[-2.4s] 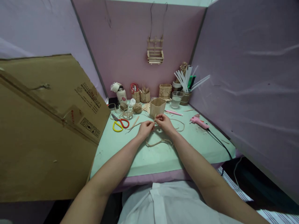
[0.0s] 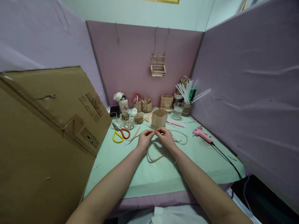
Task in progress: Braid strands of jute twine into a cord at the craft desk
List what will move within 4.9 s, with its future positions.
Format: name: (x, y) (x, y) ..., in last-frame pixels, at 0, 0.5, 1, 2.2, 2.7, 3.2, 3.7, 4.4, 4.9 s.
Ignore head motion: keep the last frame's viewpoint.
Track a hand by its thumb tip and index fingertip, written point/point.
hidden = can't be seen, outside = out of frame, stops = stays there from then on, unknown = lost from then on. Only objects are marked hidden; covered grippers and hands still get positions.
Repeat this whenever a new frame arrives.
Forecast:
braided jute twine strands: (155, 133) (153, 135) (157, 135) (160, 135) (160, 134) (159, 135) (160, 135) (156, 134) (158, 135)
left hand: (155, 132)/(154, 132) (155, 132)/(154, 133) (159, 135)/(158, 139) (161, 134)/(162, 136) (160, 135)/(161, 135) (161, 134)/(161, 138) (161, 135)/(163, 137) (157, 135)/(158, 136) (159, 137)/(161, 139)
right hand: (156, 131)/(155, 132) (155, 132)/(155, 133) (156, 130)/(157, 132) (162, 125)/(163, 128) (164, 123)/(161, 131) (158, 129)/(159, 132) (161, 127)/(163, 136) (157, 132)/(157, 133) (160, 133)/(159, 134)

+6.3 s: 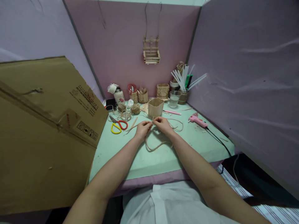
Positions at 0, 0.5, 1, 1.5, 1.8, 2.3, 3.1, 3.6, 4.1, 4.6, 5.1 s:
left hand: (153, 123)/(153, 124) (153, 123)/(152, 123) (152, 124)/(151, 124) (153, 122)/(152, 123) (152, 121)/(151, 121) (150, 122)/(149, 124) (155, 124)/(154, 126) (159, 125)/(158, 127) (157, 125)/(158, 124) (156, 127)/(156, 125) (154, 123)/(154, 124)
right hand: (153, 122)/(154, 123) (153, 121)/(153, 120) (152, 121)/(154, 119) (152, 121)/(154, 120) (153, 121)/(152, 121) (151, 122)/(151, 123) (153, 119)/(153, 121) (158, 116)/(159, 118) (158, 116)/(159, 119) (157, 117)/(158, 119) (155, 116)/(156, 120)

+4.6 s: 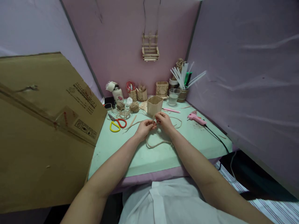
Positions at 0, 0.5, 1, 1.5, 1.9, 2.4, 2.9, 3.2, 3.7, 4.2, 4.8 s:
left hand: (155, 125)/(155, 123) (153, 121)/(153, 122) (153, 121)/(155, 122) (153, 122)/(154, 123) (155, 122)/(156, 122) (150, 119)/(151, 120) (150, 120)/(151, 120) stops
right hand: (156, 115)/(157, 117) (154, 114)/(155, 118) (152, 116)/(152, 119) (152, 117)/(153, 119) (154, 114)/(155, 119) (154, 114)/(158, 123) (152, 119)/(150, 120) (152, 117)/(152, 119) stops

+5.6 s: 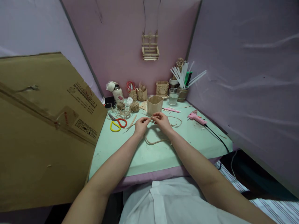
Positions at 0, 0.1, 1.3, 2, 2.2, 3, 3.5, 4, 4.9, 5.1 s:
braided jute twine strands: (151, 119) (151, 119) (151, 119) (149, 123) (150, 121) (158, 123) (156, 121) stops
left hand: (151, 119)/(150, 119) (151, 119)/(150, 119) (150, 119)/(150, 120) (150, 120)/(149, 121) (152, 120)/(150, 120) (158, 124)/(157, 126) (156, 122)/(157, 121) (154, 120)/(157, 120) (153, 120)/(155, 121) (153, 121)/(154, 121)
right hand: (152, 117)/(153, 115) (152, 117)/(153, 115) (151, 118)/(151, 119) (149, 120)/(150, 120) (150, 119)/(151, 119) (158, 113)/(160, 116) (158, 112)/(160, 114) (158, 113)/(159, 114) (153, 115)/(152, 118) (152, 116)/(152, 118)

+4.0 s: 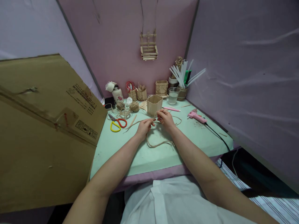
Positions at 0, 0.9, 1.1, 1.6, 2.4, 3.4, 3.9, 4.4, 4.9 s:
left hand: (154, 120)/(156, 120) (153, 120)/(154, 120) (153, 121)/(153, 120) (154, 121)/(155, 121) (153, 121)/(153, 120) (154, 121)/(154, 121) (151, 119)/(150, 120) stops
right hand: (157, 112)/(159, 114) (152, 114)/(152, 117) (152, 116)/(152, 118) (155, 114)/(157, 120) (153, 115)/(154, 118) (152, 116)/(153, 119) stops

